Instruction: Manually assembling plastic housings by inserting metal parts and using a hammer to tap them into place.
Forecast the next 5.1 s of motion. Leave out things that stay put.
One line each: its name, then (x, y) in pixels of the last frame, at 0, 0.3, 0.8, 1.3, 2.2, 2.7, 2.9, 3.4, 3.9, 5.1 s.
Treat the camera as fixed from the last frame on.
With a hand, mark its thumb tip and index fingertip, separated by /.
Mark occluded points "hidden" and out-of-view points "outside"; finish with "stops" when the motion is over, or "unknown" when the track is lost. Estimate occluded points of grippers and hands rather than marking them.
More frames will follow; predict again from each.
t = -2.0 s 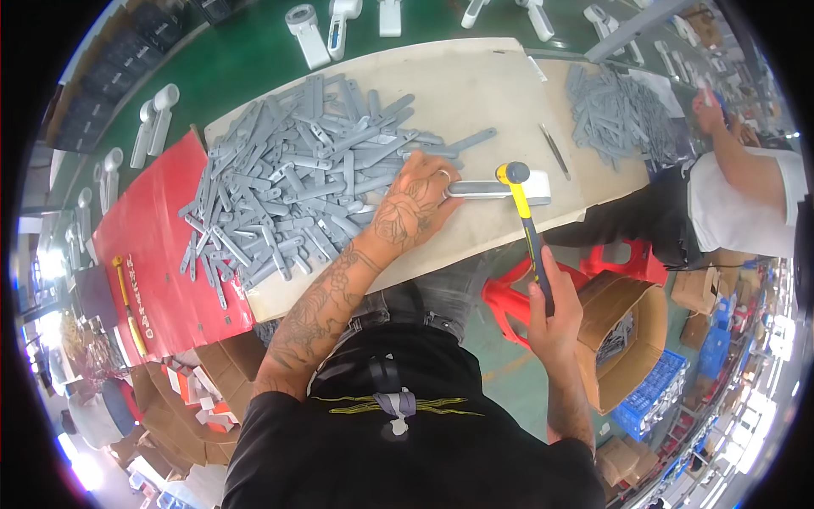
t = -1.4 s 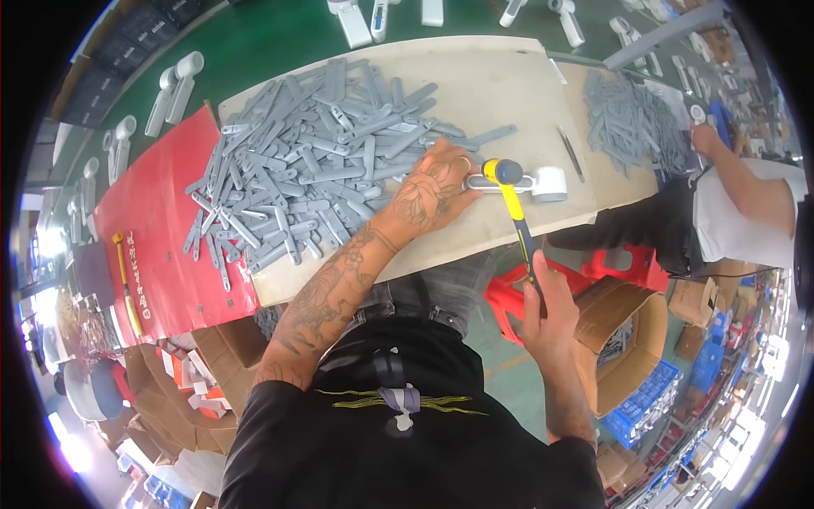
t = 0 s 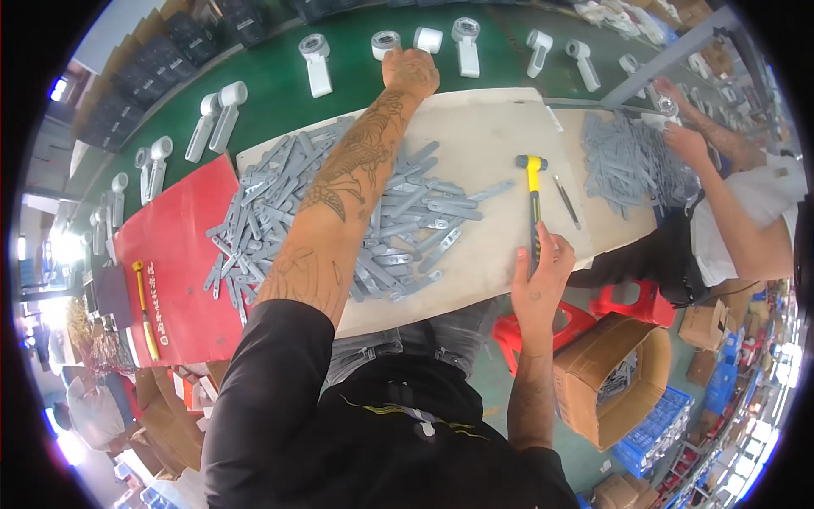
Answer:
white handheld fan housing: (426, 45) (434, 45) (331, 180) (320, 222) (307, 233) (328, 224) (328, 228) (365, 287) (269, 278) (272, 288)
left hand: (446, 67)/(414, 62) (415, 61)/(440, 63) (348, 213)/(354, 189) (355, 247)/(342, 215) (331, 249)/(327, 221) (353, 258)/(351, 223) (356, 256)/(353, 224) (387, 321)/(383, 289) (300, 303)/(287, 277) (287, 300)/(285, 269)
right hand: (529, 254)/(543, 226) (517, 231)/(523, 210) (372, 252)/(373, 236) (384, 258)/(366, 248) (442, 156)/(432, 149) (383, 265)/(357, 247) (389, 266)/(357, 249) (372, 320)/(359, 279) (331, 119)/(323, 119) (389, 234)/(377, 224)

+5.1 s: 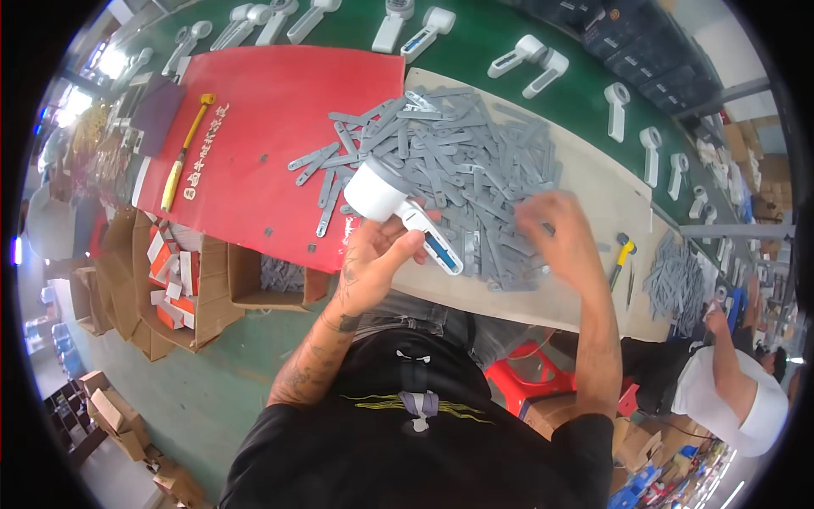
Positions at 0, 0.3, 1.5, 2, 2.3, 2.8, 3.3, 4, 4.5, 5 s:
yellow and black hammer: (621, 260) (621, 260) (621, 260) (621, 260) (621, 260) (621, 260) (634, 287) (586, 328) (586, 328) (591, 333)
white handheld fan housing: (399, 210) (390, 206) (455, 211) (481, 232) (461, 219) (564, 282) (588, 298) (593, 297) (587, 293) (588, 292)
gray cover strip: hidden hidden (480, 241) (496, 261) (487, 252) (537, 296) (575, 292) (569, 285) stops
left hand: (418, 233)/(419, 200) (406, 226)/(405, 196) (479, 252)/(476, 219) (492, 273)/(491, 247) (487, 250)/(484, 217) (531, 306)/(541, 276) (562, 298)/(570, 283) (564, 292)/(570, 278) (553, 287)/(559, 271) (552, 286)/(558, 272)
right hand: (525, 229)/(517, 215) (479, 113)/(468, 104) (491, 264)/(494, 230) (487, 271)/(491, 236) (489, 274)/(510, 238) (578, 282)/(587, 251) (610, 323)/(632, 308) (566, 372)/(585, 350) stops

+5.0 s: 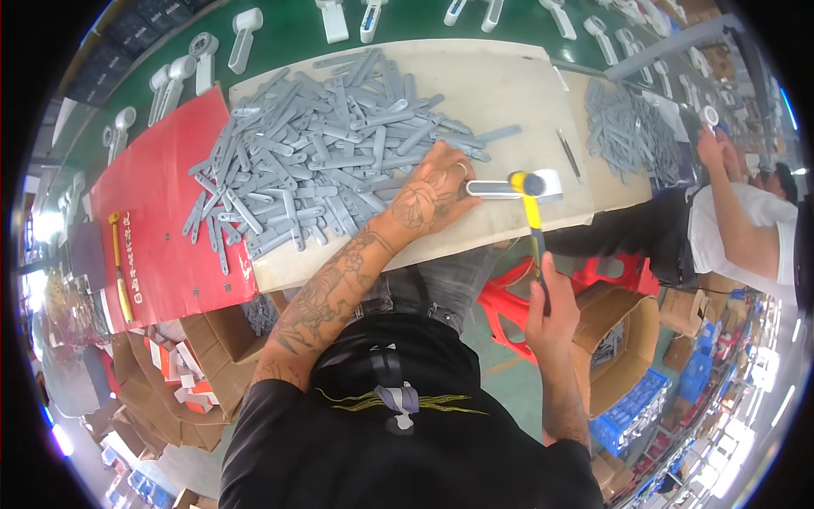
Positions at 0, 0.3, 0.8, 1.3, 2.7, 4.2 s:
yellow and black hammer: (535, 232) (562, 226) (556, 231) (572, 226) (544, 119) (549, 118)
white handheld fan housing: (516, 187) (522, 177) (533, 186) (531, 181) outside outside
white handheld fan housing: (244, 38) (244, 38) (244, 38) (244, 38) (244, 38) (382, 122)
left hand: (472, 200)/(469, 183) (491, 196)/(493, 171) (495, 198)/(490, 180) (492, 195)/(483, 179) (405, 7)/(389, 23) (488, 176)/(434, 150)
right hand: (533, 284)/(540, 252) (551, 281)/(565, 252) (545, 282)/(558, 250) (551, 277)/(565, 247) (532, 177)/(544, 145) (543, 219)/(525, 158)

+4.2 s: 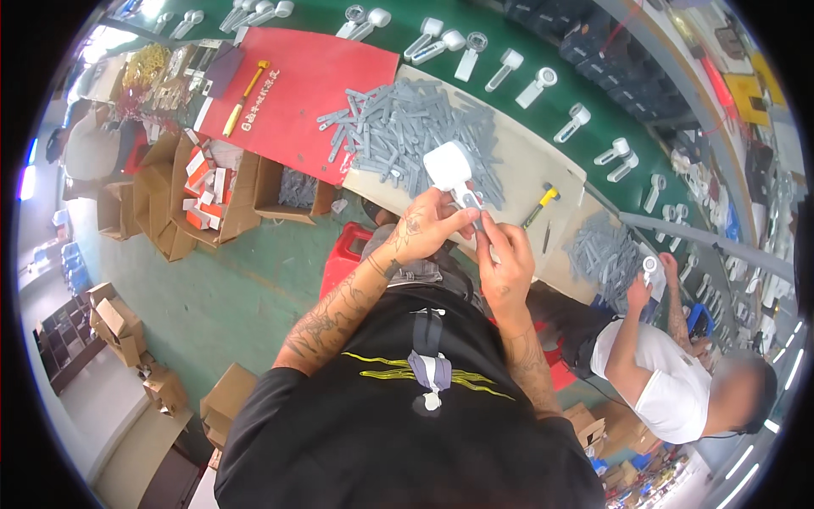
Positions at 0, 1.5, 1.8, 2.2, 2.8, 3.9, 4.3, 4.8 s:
white handheld fan housing: (458, 181) (470, 226) (493, 234) (472, 236) (479, 245) (479, 211) (479, 238) (486, 245)
gray cover strip: (476, 214) (465, 248) hidden hidden hidden hidden hidden hidden
left hand: (473, 212)/(468, 191) (467, 243)/(472, 242) (489, 259)/(483, 237) (471, 233)/(483, 238) (477, 243)/(475, 240) (510, 237)/(497, 218) (477, 224)/(489, 223) (488, 261)/(470, 251)
right hand: (482, 235)/(485, 214) (501, 239)/(504, 231) (501, 232)/(505, 215) (475, 271)/(475, 250) (509, 206)/(502, 209) (520, 244)/(513, 232) (507, 254)/(506, 236) (502, 203)/(497, 211)

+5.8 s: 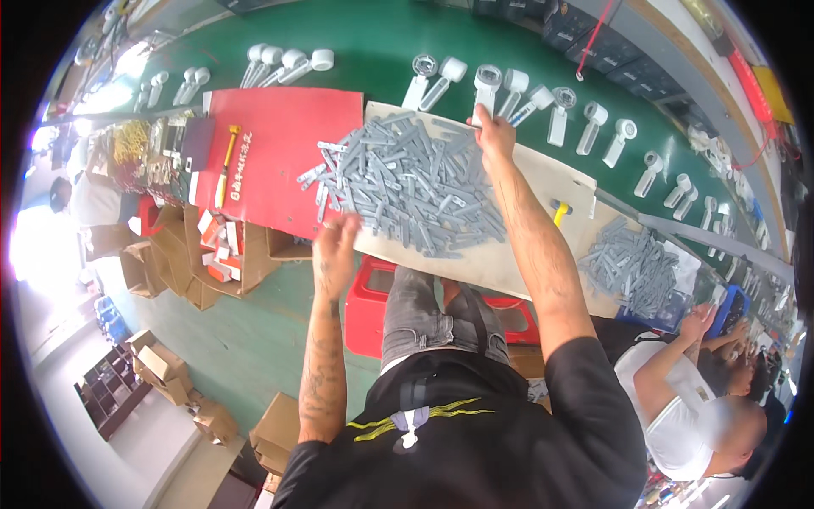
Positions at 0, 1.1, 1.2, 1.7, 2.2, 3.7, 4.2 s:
white handheld fan housing: (485, 93) (521, 98) stops
white handheld fan housing: (418, 80) (321, 234) (339, 250) (348, 284) (415, 313) (466, 348) (488, 321)
gray cover strip: hidden hidden hidden hidden (451, 295) (466, 317) hidden
left hand: (349, 221)/(354, 218) (371, 242)/(380, 235) (371, 251)/(378, 245) (377, 283)/(379, 268) (440, 292)/(443, 266) (473, 324)/(473, 294) (492, 310)/(479, 299)
right hand: (477, 107)/(472, 120) (384, 235)/(389, 231) (407, 232)/(409, 228) (463, 211)/(461, 203) (463, 313)/(457, 292) (483, 331)/(483, 312) (512, 288)/(501, 285)

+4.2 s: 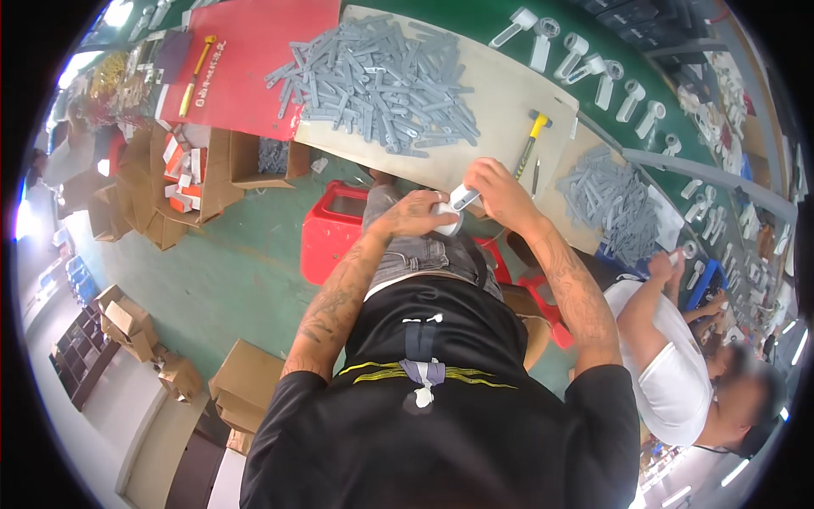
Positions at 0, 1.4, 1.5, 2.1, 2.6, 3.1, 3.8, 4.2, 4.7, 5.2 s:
white handheld fan housing: (455, 207) outside stops
white handheld fan housing: outside outside outside outside (351, 86) (325, 168) (329, 168) (353, 147) (385, 159) (410, 155)
gray cover strip: hidden hidden hidden hidden hidden hidden hidden (437, 88) (411, 172) (432, 186)
left hand: (460, 215)/(446, 208) (312, 166)/(317, 168) (308, 175)/(313, 176) (304, 164)/(310, 163) (356, 91)/(370, 83) (322, 159)/(326, 145) (308, 166)/(336, 150) (345, 163)/(341, 138) (368, 181)/(381, 150) (399, 176)/(406, 152)
right hand: (484, 190)/(472, 182) (495, 26)/(497, 35) (503, 27)/(507, 37) outside (375, 123)/(376, 94) (446, 116)/(447, 117) (418, 92)/(421, 85) (440, 103)/(444, 94) (419, 191)/(413, 163) (447, 200)/(447, 170)

